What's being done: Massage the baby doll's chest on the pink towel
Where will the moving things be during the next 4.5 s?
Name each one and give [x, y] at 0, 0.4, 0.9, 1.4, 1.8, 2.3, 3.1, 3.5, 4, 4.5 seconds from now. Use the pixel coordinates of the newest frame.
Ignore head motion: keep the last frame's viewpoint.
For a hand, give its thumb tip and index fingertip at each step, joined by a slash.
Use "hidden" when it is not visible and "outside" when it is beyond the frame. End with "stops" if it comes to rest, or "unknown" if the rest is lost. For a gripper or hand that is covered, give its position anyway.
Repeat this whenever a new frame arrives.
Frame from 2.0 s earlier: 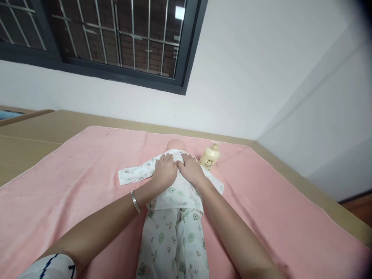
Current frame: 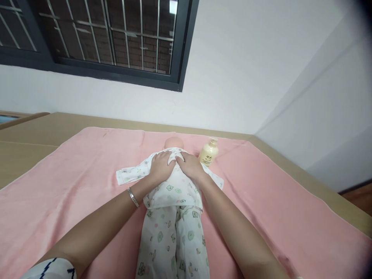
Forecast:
left hand: [172, 159]/[172, 152] [172, 159]/[172, 152] [172, 159]/[172, 152] [171, 158]/[172, 152] [168, 157]/[169, 151] [167, 157]/[169, 152] [200, 141]/[206, 143] [198, 129]/[207, 134] [189, 145]/[199, 140] [205, 167]/[203, 149]
right hand: [177, 155]/[178, 157] [176, 156]/[179, 151] [177, 157]/[177, 153] [181, 154]/[179, 153] [175, 156]/[174, 148] [176, 156]/[175, 145] [222, 136]/[218, 130] [211, 142]/[206, 139] [197, 137]/[194, 131] [203, 144]/[194, 136]

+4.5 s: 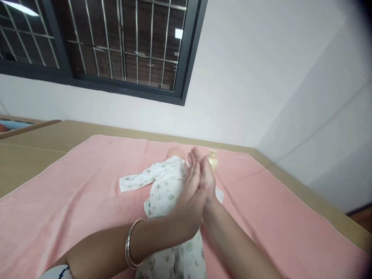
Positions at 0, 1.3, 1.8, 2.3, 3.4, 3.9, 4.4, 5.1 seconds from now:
right hand: [203, 156]/[194, 148] [220, 178]/[214, 149] [191, 210]/[195, 172] [194, 217]/[199, 173] [175, 168]/[179, 161] [177, 168]/[179, 161] [179, 166]/[181, 160] [177, 172]/[178, 171]

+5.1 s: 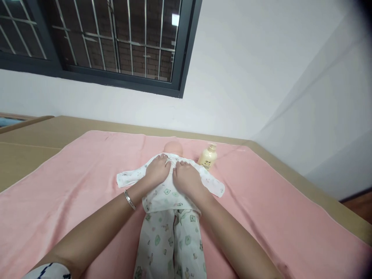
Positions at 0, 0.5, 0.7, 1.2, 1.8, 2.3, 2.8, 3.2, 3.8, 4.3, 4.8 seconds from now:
left hand: [169, 161]/[168, 156] [172, 165]/[172, 159] [170, 162]/[170, 155] [172, 164]/[169, 158] [173, 168]/[174, 163] [174, 169]/[175, 164] [171, 162]/[170, 157] [174, 166]/[175, 161] [173, 168]/[175, 167] [171, 163]/[171, 158] [172, 164]/[171, 157]
right hand: [176, 166]/[177, 166] [176, 163]/[176, 157] [175, 163]/[174, 156] [177, 162]/[178, 156] [179, 161]/[178, 159] [178, 160]/[176, 161] [177, 161]/[176, 161] [178, 162]/[178, 156] [179, 161]/[177, 162] [176, 163]/[176, 160] [176, 162]/[175, 159]

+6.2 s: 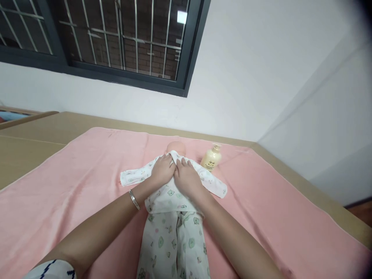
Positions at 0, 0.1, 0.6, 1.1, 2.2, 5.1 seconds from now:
baby doll in white patterned pajamas: [175, 200] [175, 200] [176, 200] [177, 201] [182, 198] [182, 198]
left hand: [173, 162]/[176, 157] [173, 161]/[174, 156] [171, 160]/[171, 154] [170, 160]/[172, 155] [198, 154]/[200, 150] [167, 167]/[164, 132]
right hand: [177, 166]/[177, 159] [176, 167]/[176, 159] [181, 159]/[182, 148] [177, 162]/[175, 155] [210, 151]/[211, 143] unknown

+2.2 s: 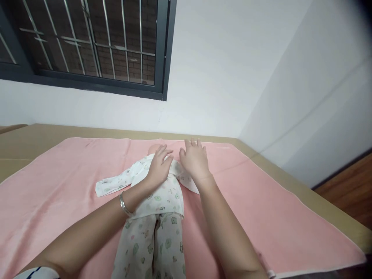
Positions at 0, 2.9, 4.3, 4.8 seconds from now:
left hand: [171, 153]/[174, 150] [108, 166]/[116, 134] [150, 162]/[153, 158] [154, 163]/[154, 158]

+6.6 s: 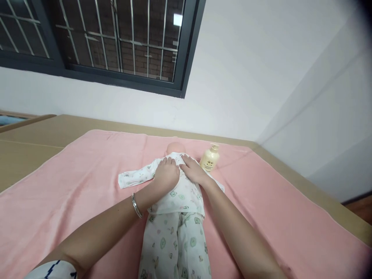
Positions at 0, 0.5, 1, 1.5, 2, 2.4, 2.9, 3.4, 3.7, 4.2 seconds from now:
left hand: [176, 165]/[175, 162] [176, 165]/[175, 159] [174, 162]/[175, 156] [176, 163]/[176, 158] [180, 168]/[180, 161] [176, 163]/[173, 157] [173, 160]/[175, 157] [169, 159]/[173, 156] [169, 158]/[170, 152] [169, 157]/[171, 152]

